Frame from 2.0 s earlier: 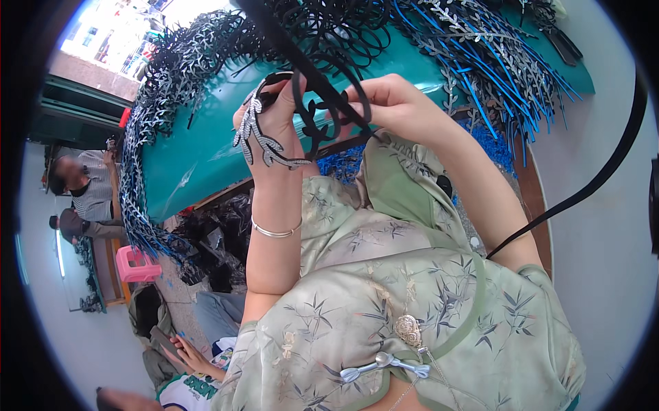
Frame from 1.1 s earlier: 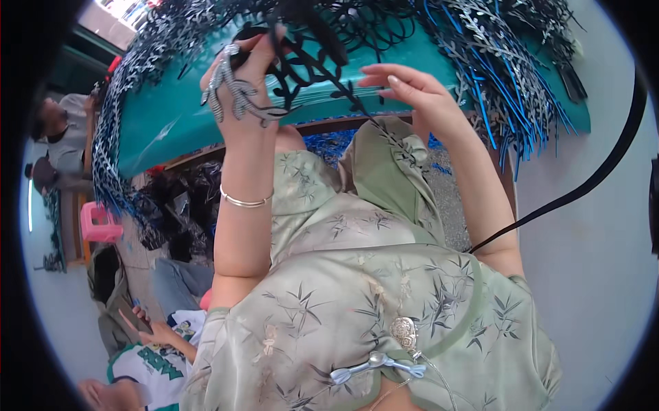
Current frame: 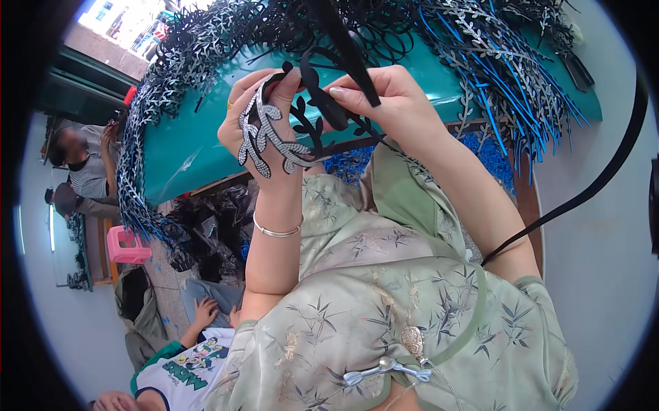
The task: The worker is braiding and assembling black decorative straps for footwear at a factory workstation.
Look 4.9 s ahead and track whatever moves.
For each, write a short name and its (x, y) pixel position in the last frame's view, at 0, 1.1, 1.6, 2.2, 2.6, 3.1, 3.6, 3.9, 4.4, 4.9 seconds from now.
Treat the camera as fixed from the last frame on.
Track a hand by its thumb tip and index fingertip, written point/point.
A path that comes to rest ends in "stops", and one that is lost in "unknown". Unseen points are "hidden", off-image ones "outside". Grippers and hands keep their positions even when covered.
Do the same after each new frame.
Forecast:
black strap with rhinestone leaf trim: (297, 115) (295, 121) (312, 110) (292, 122) (287, 124) (285, 123) (289, 130) (292, 131) (306, 126) (291, 121)
left hand: (296, 74)/(285, 75) (291, 79)/(275, 72) (295, 86)/(282, 50) (284, 66)/(298, 72) (280, 70)/(288, 74) (284, 75)/(286, 74) (292, 77)/(283, 72) (301, 79)/(290, 72) (334, 94)/(329, 83) (299, 77)/(295, 76)
right hand: (332, 94)/(322, 105) (336, 106)/(330, 118) (349, 96)/(342, 105) (346, 113)/(333, 118) (342, 116)/(336, 115) (341, 123)/(337, 114) (343, 123)/(341, 120) (337, 110)/(344, 135) (344, 109)/(342, 112) (342, 122)/(330, 127)

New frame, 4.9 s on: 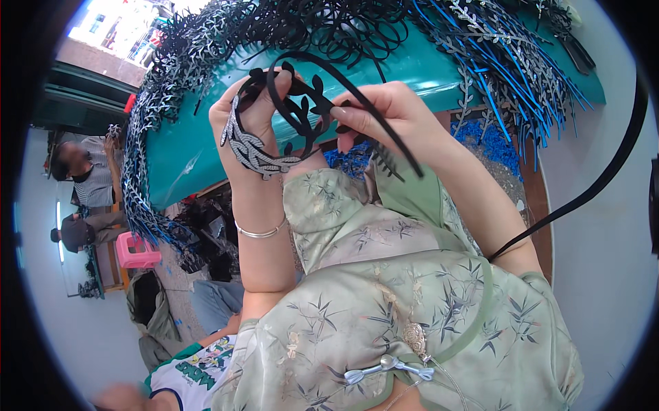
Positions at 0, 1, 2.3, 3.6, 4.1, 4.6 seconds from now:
black strap with rhinestone leaf trim: (283, 119) (293, 131) (311, 103) (282, 90) (286, 89) (294, 87)
left hand: (287, 74)/(285, 73) (284, 87)/(274, 77) (312, 105)/(327, 59) (266, 55)/(257, 51) (265, 56)/(257, 54) (267, 62)/(260, 58)
right hand: (335, 117)/(323, 122) (331, 110)/(344, 133) (344, 103)/(372, 94) (331, 82)/(321, 67) (327, 79)/(317, 72) (318, 70)/(315, 60)

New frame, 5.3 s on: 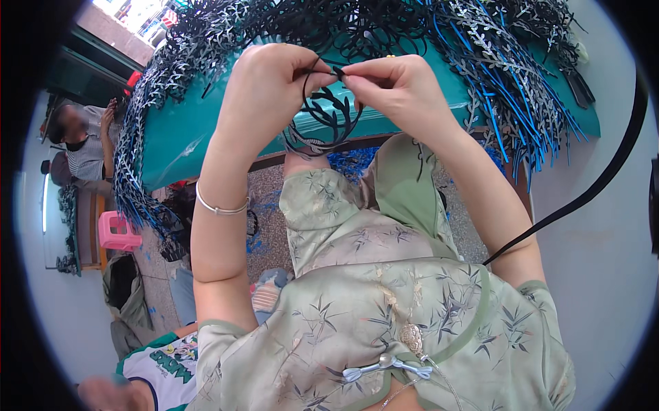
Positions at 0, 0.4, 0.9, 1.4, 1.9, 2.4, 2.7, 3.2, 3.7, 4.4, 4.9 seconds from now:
black strap with rhinestone leaf trim: (324, 111) (310, 96) (312, 93) (318, 96) (332, 168) (320, 182) (297, 181) (289, 194) (303, 185) (310, 165) (307, 141)
left hand: (329, 78)/(322, 65) (308, 64)/(295, 59) (298, 60)/(291, 54) (298, 67)/(289, 64) (337, 151)/(333, 127) (305, 151)/(300, 137) (283, 152)/(277, 137) (277, 162)/(269, 153) (287, 151)/(283, 141) (297, 132)/(294, 122) (289, 110)/(287, 103)
right hand: (351, 85)/(344, 75) (354, 94)/(342, 64) (355, 81)/(351, 72) (348, 89)/(352, 83) (364, 140)/(364, 132) (347, 160)/(338, 141) (344, 164)/(325, 127) (335, 164)/(323, 148) (349, 156)/(339, 143) (357, 140)/(351, 128) (339, 127)/(335, 115)

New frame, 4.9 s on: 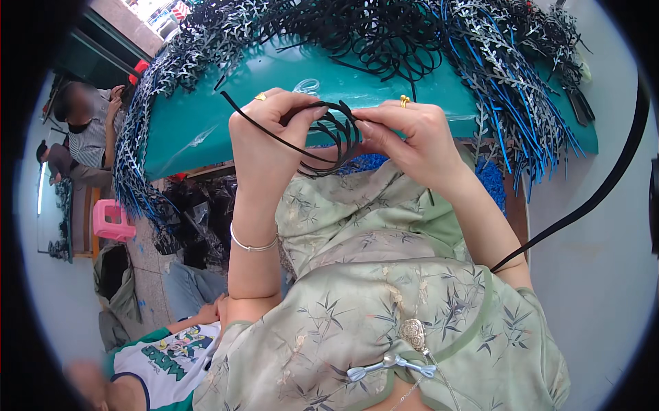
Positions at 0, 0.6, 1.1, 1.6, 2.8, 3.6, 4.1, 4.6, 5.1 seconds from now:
black strap with rhinestone leaf trim: (329, 139) (340, 134) (348, 148) (343, 137) (343, 132) (343, 127) (342, 135) (341, 132) (346, 128)
left hand: (314, 108)/(312, 101) (340, 122)/(328, 101) (345, 120)/(342, 108) (330, 108)/(324, 103) (321, 104)/(317, 100) (330, 106)/(320, 99) (334, 107)/(332, 100) (330, 100)/(327, 93) (331, 99)/(326, 93)
right hand: (363, 128)/(358, 117) (368, 116)/(362, 108) (366, 125)/(361, 113) (376, 123)/(367, 110) (377, 114)/(375, 110) (370, 114)/(367, 109) (377, 120)/(372, 111) (374, 123)/(368, 110) (370, 120)/(367, 108)

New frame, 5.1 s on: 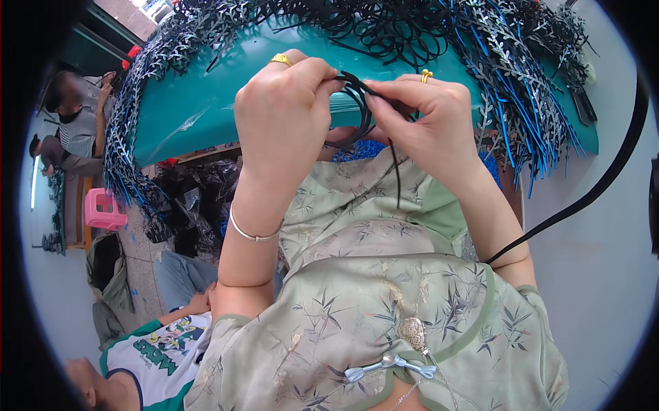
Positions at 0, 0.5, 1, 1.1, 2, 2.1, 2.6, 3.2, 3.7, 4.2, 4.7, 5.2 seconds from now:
black strap with rhinestone leaf trim: (346, 110) (348, 120) (349, 117) (349, 117) (371, 153) (375, 155) (382, 169) (390, 171) (391, 177) (391, 180) (396, 174) (394, 147)
left hand: (331, 79)/(326, 72) (339, 89)/(336, 86) (337, 82)/(332, 82) (336, 82)/(332, 81) (360, 105)/(360, 96) (364, 108)/(365, 101) (377, 121)/(375, 113) (382, 122)/(387, 109) (381, 124)/(388, 111) (379, 121)/(388, 110) (381, 121)/(386, 109) (386, 117)/(385, 105)
right hand: (374, 102)/(370, 89) (384, 97)/(374, 89) (381, 100)/(376, 89) (379, 104)/(375, 91) (391, 91)/(380, 71) (390, 90)/(380, 75) (405, 90)/(392, 83) (415, 95)/(406, 86) (411, 105)/(408, 86) (415, 101)/(409, 86) (420, 102)/(409, 88) (412, 104)/(402, 86)

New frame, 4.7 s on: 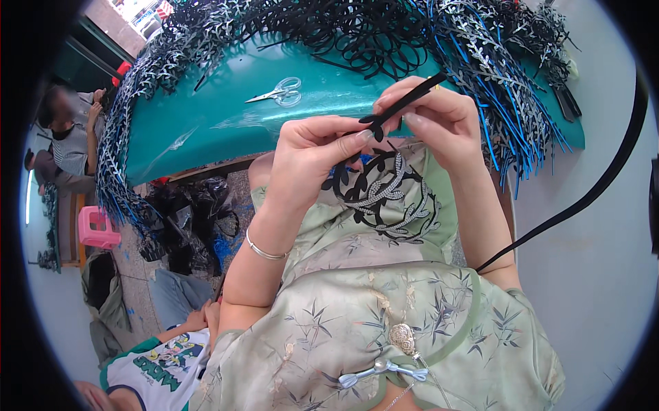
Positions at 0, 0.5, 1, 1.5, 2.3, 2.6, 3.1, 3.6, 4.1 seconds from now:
black strap with rhinestone leaf trim: (379, 187) (375, 161) (353, 151) (349, 162) (341, 161) (349, 170) (360, 212) (363, 203) (368, 173)
left hand: (363, 136)/(367, 124) (366, 132)/(366, 121) (348, 124)/(346, 115) (344, 135)/(352, 126) (341, 126)/(344, 115) (343, 127)/(349, 125) (349, 134)/(363, 144) (351, 131)/(363, 139) (352, 135)/(358, 127)
right hand: (398, 116)/(387, 104) (391, 119)/(380, 102) (401, 107)/(391, 93) (399, 123)/(406, 126) (393, 116)/(385, 112) (399, 102)/(377, 79) (363, 127)/(358, 122) (366, 127)/(359, 121) (381, 132)/(376, 118)

